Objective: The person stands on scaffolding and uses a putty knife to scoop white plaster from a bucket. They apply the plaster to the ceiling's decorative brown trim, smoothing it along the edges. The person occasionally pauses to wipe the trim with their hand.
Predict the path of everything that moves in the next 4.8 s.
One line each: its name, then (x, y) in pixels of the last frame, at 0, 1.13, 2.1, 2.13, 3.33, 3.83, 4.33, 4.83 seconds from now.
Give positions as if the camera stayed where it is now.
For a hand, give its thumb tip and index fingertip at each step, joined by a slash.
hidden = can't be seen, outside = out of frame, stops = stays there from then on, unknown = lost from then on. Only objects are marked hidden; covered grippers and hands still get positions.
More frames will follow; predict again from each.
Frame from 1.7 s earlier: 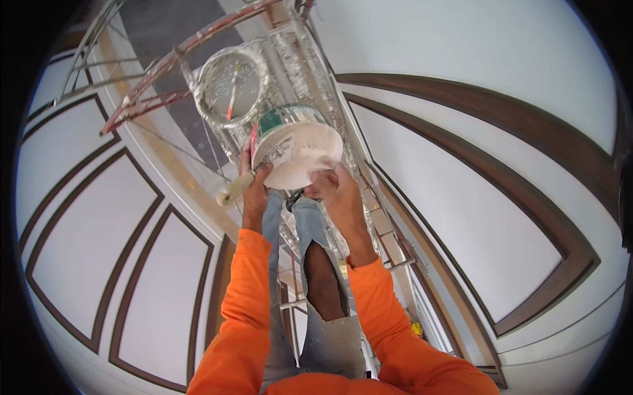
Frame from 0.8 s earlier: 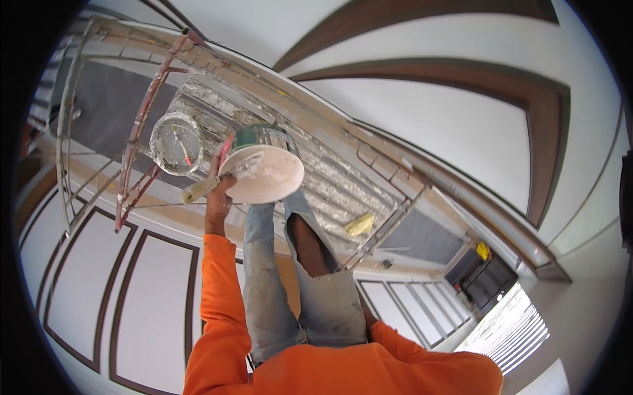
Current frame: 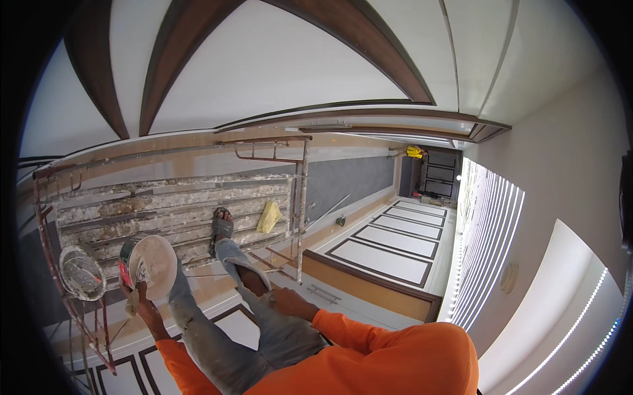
red and green plaster bucket: (148, 267) (258, 223) (242, 197) (248, 196) (302, 156) (286, 175) (275, 181) (273, 185)
putty knife with wooden handle: (136, 285) (240, 228) (226, 193) (232, 192) (321, 167) (308, 184) (286, 192) (276, 195)
left hand: (142, 284)/(125, 273) (247, 228)/(233, 206) (236, 196)/(223, 178) (242, 195)/(229, 177) (303, 146)/(295, 140) (289, 168)/(279, 160) (278, 181)/(266, 169) (274, 186)/(259, 174)
right hand: (263, 303)/(271, 289) (271, 277)/(276, 293) (318, 263)/(305, 269) (319, 256)/(310, 257) (323, 173)/(324, 170) (310, 189)/(310, 186) (289, 198)/(287, 196) (275, 202)/(274, 200)

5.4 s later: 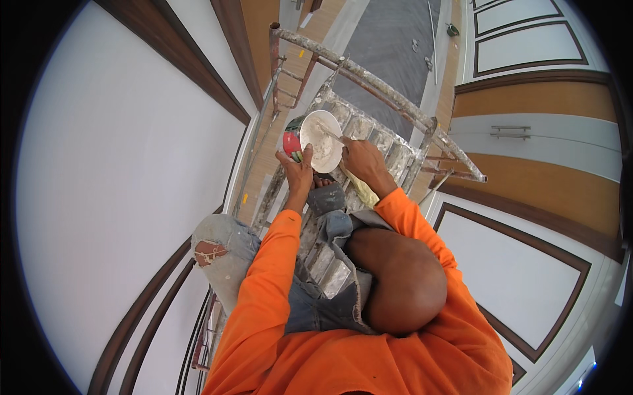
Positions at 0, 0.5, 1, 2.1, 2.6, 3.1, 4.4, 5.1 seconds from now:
putty knife with wooden handle: (339, 139) (334, 126) (338, 138) (348, 131) (342, 143) (327, 153) (328, 146) (356, 124)
right hand: (345, 154)/(343, 145) (346, 138)/(337, 128) (348, 143)/(341, 134) (353, 139)/(343, 129) (350, 156)/(344, 143) (337, 163)/(332, 151) (340, 160)/(332, 147) (363, 138)/(354, 127)

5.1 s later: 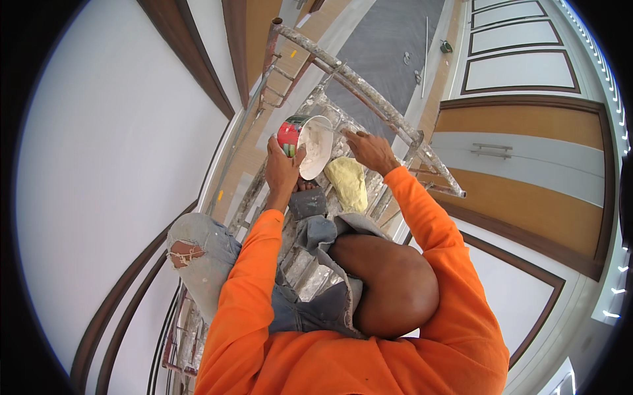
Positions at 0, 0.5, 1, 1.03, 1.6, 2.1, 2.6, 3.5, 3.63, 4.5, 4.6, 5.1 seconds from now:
putty knife with wooden handle: (346, 130) (330, 164) (318, 149) (319, 152) (329, 149) (313, 163) (323, 141) (320, 177) (322, 176) (312, 178) (315, 169) (308, 177)
right hand: (351, 145)/(344, 133) (334, 170)/(332, 173) (324, 174)/(319, 154) (324, 175)/(319, 155) (333, 165)/(324, 151) (325, 167)/(316, 154) (327, 156)/(322, 148) (325, 174)/(325, 180) (330, 168)/(328, 173) (321, 183)/(314, 173) (324, 180)/(317, 169) (318, 185)/(313, 171)

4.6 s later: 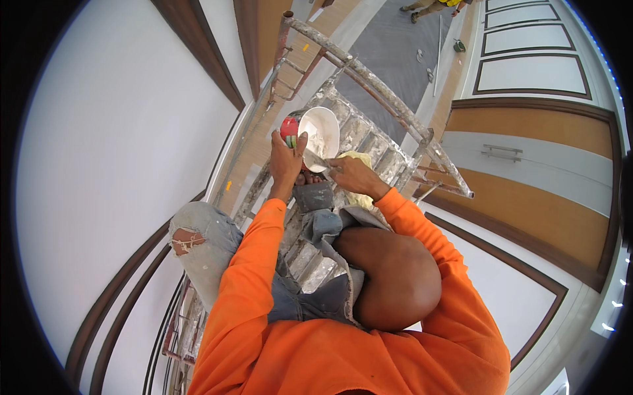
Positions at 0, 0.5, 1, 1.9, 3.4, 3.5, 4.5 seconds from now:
putty knife with wooden handle: (323, 164) (317, 171) (326, 145) (332, 141) (333, 151) (332, 146) (332, 145)
right hand: (333, 175)/(326, 164) (326, 179)/(321, 166) (332, 166)/(328, 156) (337, 153)/(331, 139) (341, 162)/(337, 159) (340, 162)/(338, 149) (335, 156)/(332, 144)

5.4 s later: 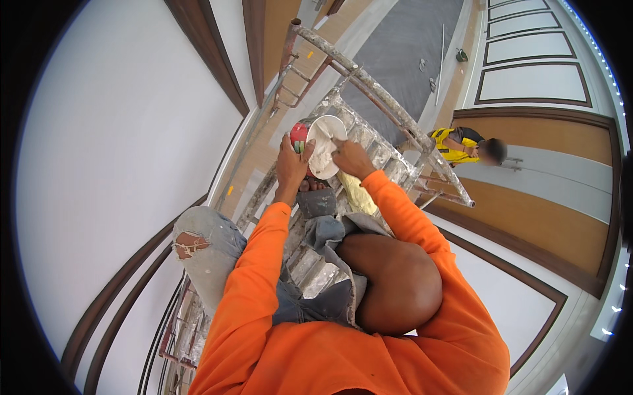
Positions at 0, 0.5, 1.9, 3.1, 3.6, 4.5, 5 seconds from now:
putty knife with wooden handle: (332, 140) (338, 136) (336, 154) (323, 162) (324, 149) (337, 143) (329, 145)
right hand: (336, 152)/(333, 141) (344, 150)/(338, 136) (339, 172)/(337, 168) (330, 171)/(324, 157) (331, 170)/(328, 164) (338, 163)/(333, 155) (331, 168)/(326, 150)

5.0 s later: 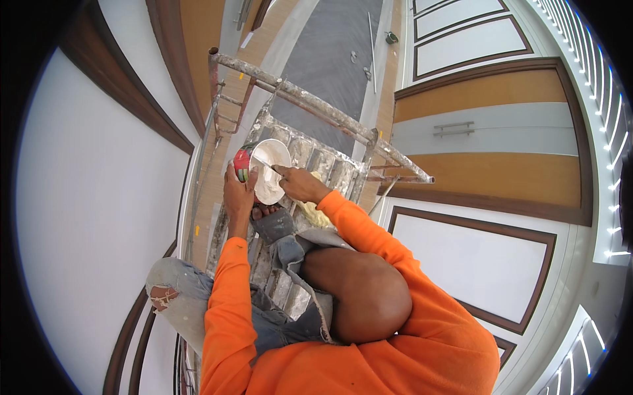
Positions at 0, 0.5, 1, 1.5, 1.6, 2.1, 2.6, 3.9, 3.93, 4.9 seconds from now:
red and green plaster bucket: (265, 171) (264, 169) (260, 163) (245, 150) (237, 137) (253, 137) (242, 135) (242, 131) (238, 129) (199, 121)
putty knife with wooden handle: (272, 167) (275, 183) (281, 186) (295, 198) (305, 201) (305, 168) (311, 155) (311, 172) (309, 175) (428, 107)
left hand: (255, 168)/(231, 162) (249, 163)/(231, 165) (237, 158)/(230, 166) (215, 152)/(218, 162) (209, 144)/(214, 153) (218, 140)/(220, 145) (209, 138)/(212, 147) (203, 136)/(215, 140) (200, 136)/(213, 139) (149, 133)/(165, 129)
right hand: (279, 190)/(271, 173) (285, 199)/(275, 183) (294, 206)/(287, 185) (316, 214)/(304, 199) (325, 214)/(314, 199) (319, 179)/(314, 182) (323, 187)/(318, 164) (324, 198)/(314, 178) (326, 199)/(315, 179) (411, 146)/(406, 114)

